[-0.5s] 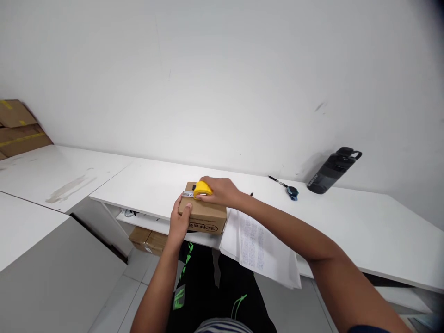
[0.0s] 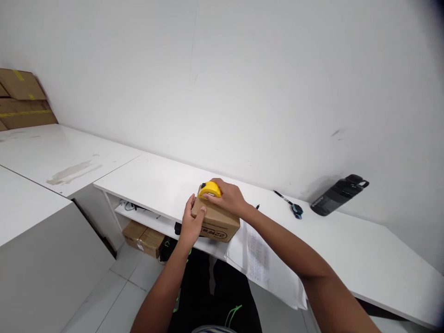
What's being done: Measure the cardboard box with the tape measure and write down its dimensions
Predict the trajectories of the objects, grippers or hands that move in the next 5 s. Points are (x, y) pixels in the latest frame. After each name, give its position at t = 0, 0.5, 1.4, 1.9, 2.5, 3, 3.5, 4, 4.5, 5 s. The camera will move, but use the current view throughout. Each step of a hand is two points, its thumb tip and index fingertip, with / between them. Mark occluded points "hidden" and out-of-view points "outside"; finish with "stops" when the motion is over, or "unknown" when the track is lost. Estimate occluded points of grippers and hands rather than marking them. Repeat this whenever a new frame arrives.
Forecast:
small cardboard box with yellow tape: (217, 219) (216, 206) (213, 181) stops
yellow tape measure: (210, 190) (270, 202) (303, 221) (310, 222) stops
red and black pen: (257, 207) (257, 207) (257, 207) (255, 200) (298, 214) (304, 213) (308, 212) (311, 212) (316, 211) (319, 209)
left hand: (203, 207)/(196, 195) (205, 199)/(200, 190) (247, 227)/(246, 216) (246, 225)/(245, 215) stops
right hand: (207, 194)/(210, 184) (261, 202)/(264, 197) (310, 216)/(309, 221) (260, 204)/(256, 199) (283, 209)/(280, 218) (283, 212)/(284, 221) stops

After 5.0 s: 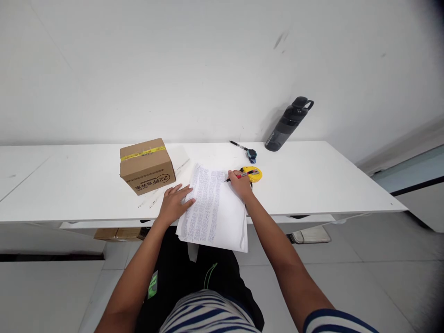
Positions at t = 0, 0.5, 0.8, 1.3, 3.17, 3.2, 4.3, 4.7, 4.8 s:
small cardboard box with yellow tape: (147, 166) (147, 166) (147, 166) (146, 169) (154, 185) (155, 184) (159, 186) (154, 186) (154, 185)
yellow tape measure: (253, 174) (253, 174) (253, 174) (244, 176) (164, 145) (145, 151) (170, 176) (167, 174) (164, 171)
red and black pen: (237, 177) (237, 177) (239, 179) (205, 194) stops
left hand: (194, 199)/(193, 189) (193, 200)/(193, 189) (192, 200)/(191, 189) (149, 188)/(146, 179) (122, 191)/(116, 175) stops
right hand: (230, 172)/(234, 180) (231, 172)/(235, 181) (228, 173)/(225, 176) (246, 173)/(255, 169) (167, 154)/(170, 131) (153, 158)/(151, 137) (178, 179)/(172, 167) (175, 176)/(166, 163) (171, 175)/(161, 162)

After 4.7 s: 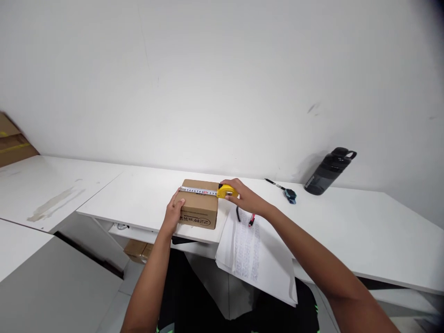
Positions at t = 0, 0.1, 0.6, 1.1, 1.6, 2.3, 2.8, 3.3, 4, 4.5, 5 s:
small cardboard box with yellow tape: (198, 203) (199, 203) (201, 206) (201, 209) (208, 214) (209, 206) (210, 215) (210, 207) (192, 220) (198, 225) (196, 214)
yellow tape measure: (227, 191) (225, 189) (190, 197) (206, 183) (191, 188) (243, 199) (191, 187) (232, 179) (187, 201) (177, 203) (237, 204)
left hand: (182, 198)/(180, 188) (182, 199)/(179, 189) (204, 212)/(179, 202) (185, 191)/(179, 182) (194, 198)/(189, 190) (195, 196)/(192, 190) (195, 198)/(196, 194) (192, 201)/(190, 194) (166, 209)/(172, 203) (181, 212)/(177, 201) (181, 209)/(177, 199)
right hand: (228, 196)/(221, 184) (225, 194)/(217, 183) (193, 202)/(180, 189) (202, 189)/(200, 172) (192, 190)/(183, 174) (240, 206)/(241, 182) (191, 190)/(187, 173) (229, 181)/(236, 166) (189, 203)/(188, 180) (181, 204)/(172, 185) (237, 211)/(233, 184)

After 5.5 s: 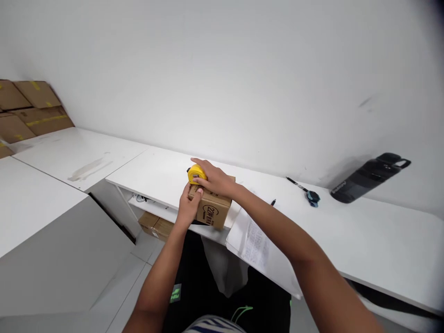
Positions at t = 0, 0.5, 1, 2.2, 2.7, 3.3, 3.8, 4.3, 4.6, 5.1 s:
small cardboard box with yellow tape: (213, 205) (210, 187) stops
yellow tape measure: (196, 175) (243, 198) (267, 218) (255, 207) (256, 207) (256, 209) (257, 210) (255, 209) stops
red and black pen: (273, 203) (273, 203) (273, 203) (313, 206) (312, 206) (310, 205) (312, 206) (310, 205) (312, 207) (279, 200)
left hand: (201, 189)/(198, 181) (222, 216)/(201, 193) (270, 225)/(263, 219) (257, 209)/(250, 197) (258, 209)/(249, 198) (249, 202)/(251, 199) (249, 201)/(252, 200) (255, 211)/(251, 199) (255, 208)/(246, 194) (254, 213)/(244, 190)
right hand: (197, 180)/(192, 161) (243, 211)/(261, 183) (285, 202)/(277, 191) (286, 200)/(288, 211) (286, 201)/(287, 212) (286, 201)/(289, 212) (287, 203)/(293, 214) (286, 203)/(292, 214) (288, 201)/(285, 207) (276, 210)/(253, 189)

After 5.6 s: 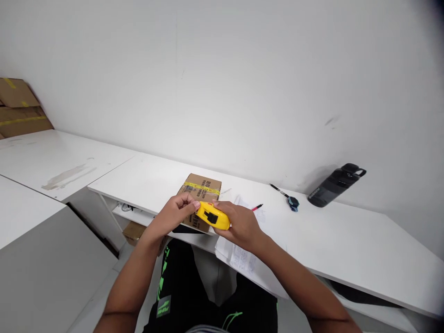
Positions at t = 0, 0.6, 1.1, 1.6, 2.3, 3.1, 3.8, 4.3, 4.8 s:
small cardboard box with yellow tape: (201, 194) (201, 194) (201, 194) (201, 194) (201, 194) (187, 189) (195, 207) (194, 200) (193, 200)
yellow tape measure: (213, 216) (233, 192) (237, 185) (213, 170) (217, 172) (230, 193) (181, 180) (219, 193) (220, 194)
left hand: (199, 204)/(193, 211) (195, 184)/(189, 188) (181, 176)/(181, 178) (204, 206)/(199, 217) (192, 198)/(173, 187) (182, 186)/(175, 176) (179, 195)/(164, 185) (182, 193)/(176, 181) (181, 193)/(177, 183)
right hand: (213, 226)/(208, 208) (232, 197)/(230, 183) (239, 191)/(238, 179) (220, 167)/(210, 165) (221, 172)/(216, 165) (228, 199)/(234, 187) (180, 185)/(176, 177) (219, 198)/(213, 189) (218, 199)/(213, 189)

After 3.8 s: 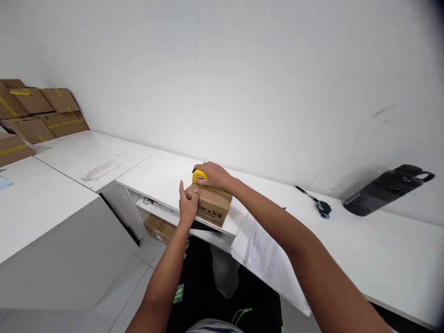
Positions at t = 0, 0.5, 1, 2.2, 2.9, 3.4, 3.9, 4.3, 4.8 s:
small cardboard box with yellow tape: (212, 203) (211, 196) (211, 196) (209, 186) stops
yellow tape measure: (199, 176) (238, 190) (239, 191) (278, 242) (269, 221) (259, 220) stops
red and black pen: (281, 213) (281, 213) (281, 213) (281, 213) (275, 199) (318, 221) stops
left hand: (197, 190)/(183, 180) (199, 188)/(194, 177) (199, 188)/(195, 178) (252, 230)/(247, 214) (275, 214)/(272, 212) (260, 208)/(259, 211) stops
right hand: (198, 180)/(195, 172) (237, 195)/(231, 186) (237, 196)/(232, 185) (298, 243)/(270, 234) (286, 209)/(283, 205) (299, 210)/(296, 219) (296, 212)/(294, 222) stops

